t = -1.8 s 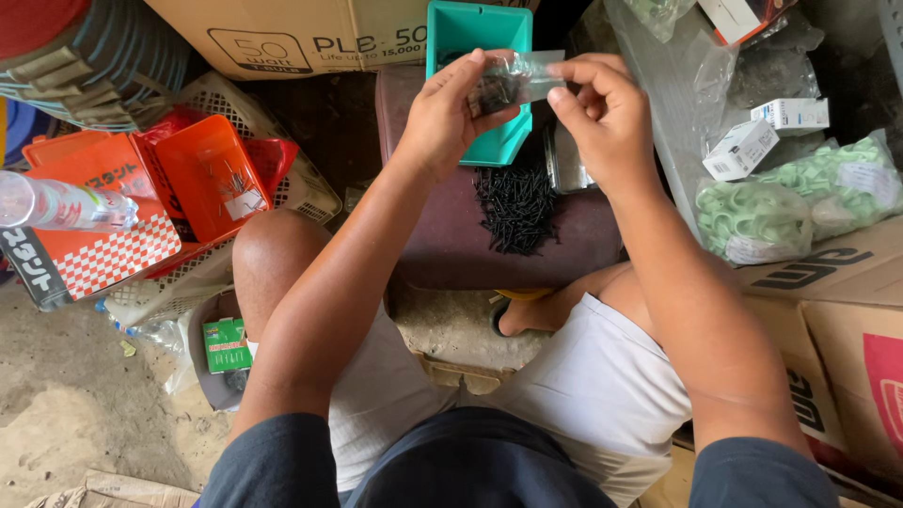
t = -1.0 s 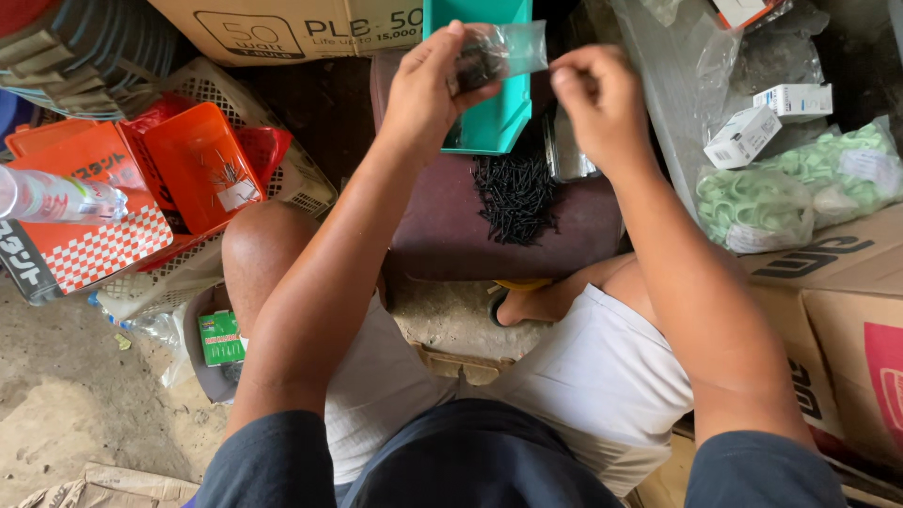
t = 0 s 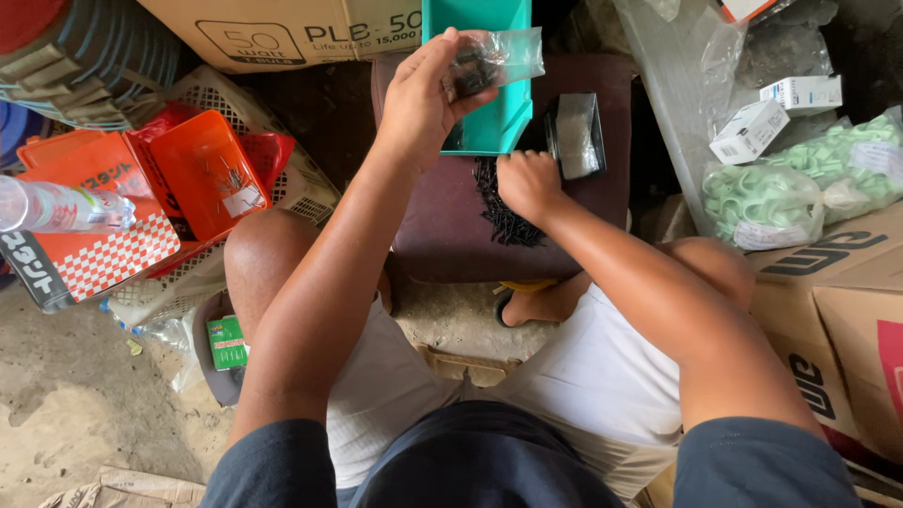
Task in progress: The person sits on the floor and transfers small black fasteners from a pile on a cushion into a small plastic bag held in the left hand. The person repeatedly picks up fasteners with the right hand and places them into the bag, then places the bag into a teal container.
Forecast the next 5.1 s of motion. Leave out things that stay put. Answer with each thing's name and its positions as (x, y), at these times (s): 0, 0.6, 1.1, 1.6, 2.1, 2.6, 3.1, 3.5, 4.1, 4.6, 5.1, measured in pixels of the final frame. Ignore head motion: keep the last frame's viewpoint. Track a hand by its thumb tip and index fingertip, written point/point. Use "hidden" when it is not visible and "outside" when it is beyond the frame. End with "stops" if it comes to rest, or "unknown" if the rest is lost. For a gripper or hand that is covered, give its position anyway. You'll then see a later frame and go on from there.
small clear plastic bag of black fasteners: (495, 61) (499, 56) (512, 70) (510, 73) (496, 58) (496, 62) (494, 61) (492, 53) (512, 65) (509, 76) (499, 58)
left hand: (453, 34)/(485, 40) (454, 30)/(486, 37) (480, 46)/(507, 49) (477, 43)/(511, 50) (449, 32)/(484, 37) (451, 36)/(485, 42) (449, 37)/(481, 40) (442, 30)/(477, 32) (469, 40)/(502, 43) (480, 49)/(511, 54) (454, 34)/(487, 37)
right hand: (510, 171)/(511, 175) (590, 47)/(595, 24) (564, 63)/(536, 54) (536, 94)/(527, 66) (541, 103)/(535, 99) (500, 179)/(493, 181) (507, 167)/(507, 169) (517, 105)/(510, 100) (573, 57)/(564, 49) (524, 100)/(514, 59) (582, 58)/(576, 52)

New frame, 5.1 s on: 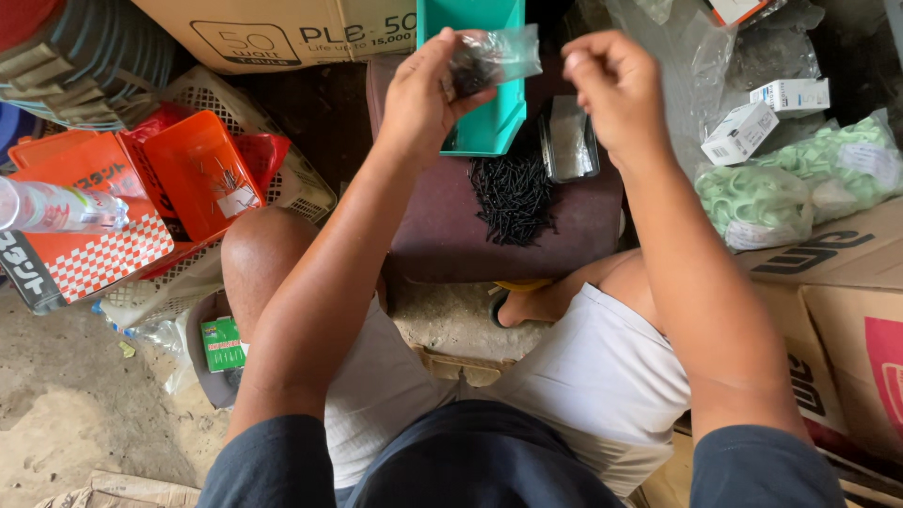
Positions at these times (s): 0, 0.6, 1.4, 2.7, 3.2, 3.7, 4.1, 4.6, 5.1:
small clear plastic bag of black fasteners: (492, 59) (489, 61) (492, 60) (510, 71) (510, 75) (492, 62) stops
left hand: (448, 35)/(480, 38) (442, 35)/(477, 40) (444, 35)/(480, 39) (472, 45)/(504, 51) (474, 44)/(507, 53) (445, 35)/(480, 38) stops
right hand: (574, 60)/(568, 54) (517, 186)/(517, 192) (559, 71)/(559, 61) (562, 67)/(529, 55) (537, 89)/(530, 72) (518, 127)/(508, 127) (514, 177)/(513, 185) (516, 158)/(506, 159) (512, 134)/(520, 142)

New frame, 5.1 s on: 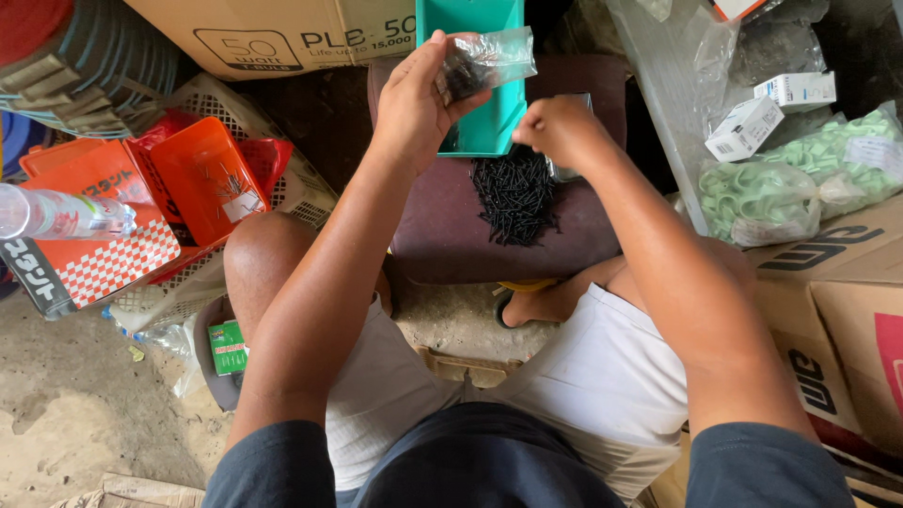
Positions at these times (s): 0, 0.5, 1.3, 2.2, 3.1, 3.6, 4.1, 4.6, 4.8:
small clear plastic bag of black fasteners: (488, 62) (495, 60) (504, 75) (499, 69) (485, 63) (489, 57) (504, 64) (508, 72) (502, 76)
left hand: (437, 38)/(473, 41) (444, 37)/(480, 37) (471, 48)/(502, 55) (456, 44)/(487, 46) (439, 38)/(472, 40) (440, 35)/(470, 37) (454, 41)/(487, 45) (468, 49)/(501, 55) (471, 50)/(504, 56)
right hand: (512, 133)/(521, 141) (598, 41)/(595, 32) (533, 94)/(515, 61) (555, 66)/(553, 83) (501, 178)/(501, 181) (519, 113)/(518, 102) (570, 54)/(575, 42) (544, 72)/(523, 64) (523, 98)/(506, 66)

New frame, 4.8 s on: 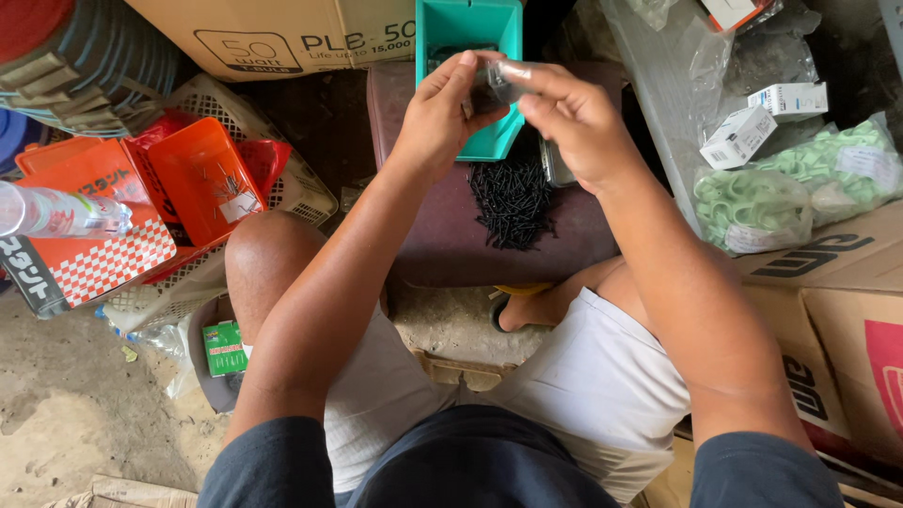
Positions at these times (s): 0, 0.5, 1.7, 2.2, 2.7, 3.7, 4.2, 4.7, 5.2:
small clear plastic bag of black fasteners: (501, 82) (503, 71) (486, 65) (490, 60) (502, 72) (510, 87) (506, 82) (507, 90) (502, 77)
left hand: (471, 56)/(503, 62) (457, 49)/(489, 52) (436, 44)/(469, 46) (445, 45)/(469, 49) (462, 53)/(490, 57) (494, 80)/(491, 90) (486, 66)/(490, 76) (494, 75)/(499, 87) (472, 58)/(482, 67)
right hand: (522, 104)/(506, 71) (571, 54)/(565, 62) (496, 176)/(497, 179) (571, 50)/(577, 41) (554, 61)/(540, 48) (532, 77)/(539, 67) (534, 76)/(546, 79) (531, 83)/(524, 74) (539, 79)/(545, 71)

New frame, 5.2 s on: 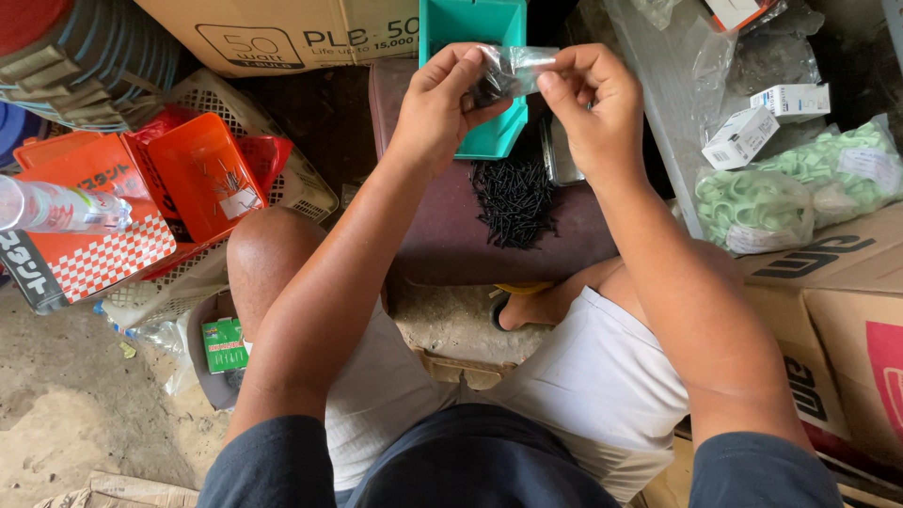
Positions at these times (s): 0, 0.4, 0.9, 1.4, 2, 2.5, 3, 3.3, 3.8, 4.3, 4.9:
small clear plastic bag of black fasteners: (508, 73) (504, 83) (476, 65) (474, 66) (486, 62) (499, 65) (522, 72) (514, 75) (511, 75) (517, 81) (523, 64)
left hand: (478, 55)/(487, 63) (476, 60)/(495, 66) (434, 48)/(445, 55) (437, 48)/(453, 52) (438, 47)/(451, 55) (447, 48)/(462, 56) (471, 58)/(485, 65) (475, 60)/(490, 67) (491, 80)/(493, 66) (491, 67)/(498, 70) (482, 64)/(481, 67)
right hand: (545, 77)/(551, 69) (533, 87)/(518, 75) (514, 148)/(513, 155) (520, 180)/(520, 188) (505, 154)/(522, 173) (578, 61)/(571, 51) (564, 59)/(547, 60) (542, 79)/(528, 71) (537, 83)/(527, 64) (536, 83)/(524, 68) (537, 83)/(564, 53)

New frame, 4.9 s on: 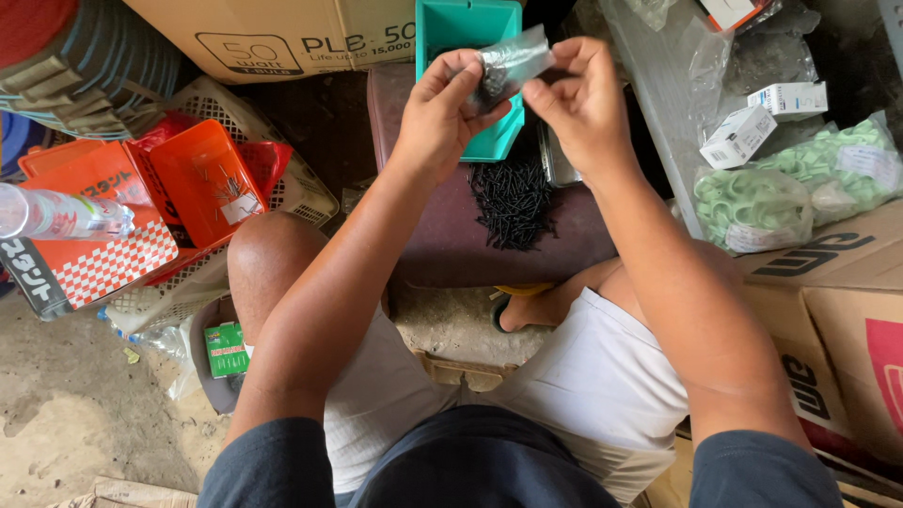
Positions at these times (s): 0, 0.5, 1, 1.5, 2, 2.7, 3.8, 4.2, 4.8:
small clear plastic bag of black fasteners: (508, 69) (526, 93) (508, 117) (494, 91) (460, 60) (444, 67) (488, 64) stops
left hand: (476, 68)/(475, 71) (512, 99)/(510, 95) (493, 92)/(490, 93) (469, 79)/(473, 91) (417, 32)/(427, 38) (415, 23)/(424, 39) (475, 49)/(478, 65) (481, 60)/(481, 75) (475, 66)/(473, 80)
right hand: (530, 86)/(557, 56) (523, 90)/(534, 94) (528, 92)/(512, 89) (510, 104)/(507, 93) (485, 81)/(485, 72) (477, 66)/(485, 82) (565, 130)/(578, 88) (589, 99)/(590, 103) (581, 95)/(583, 95)

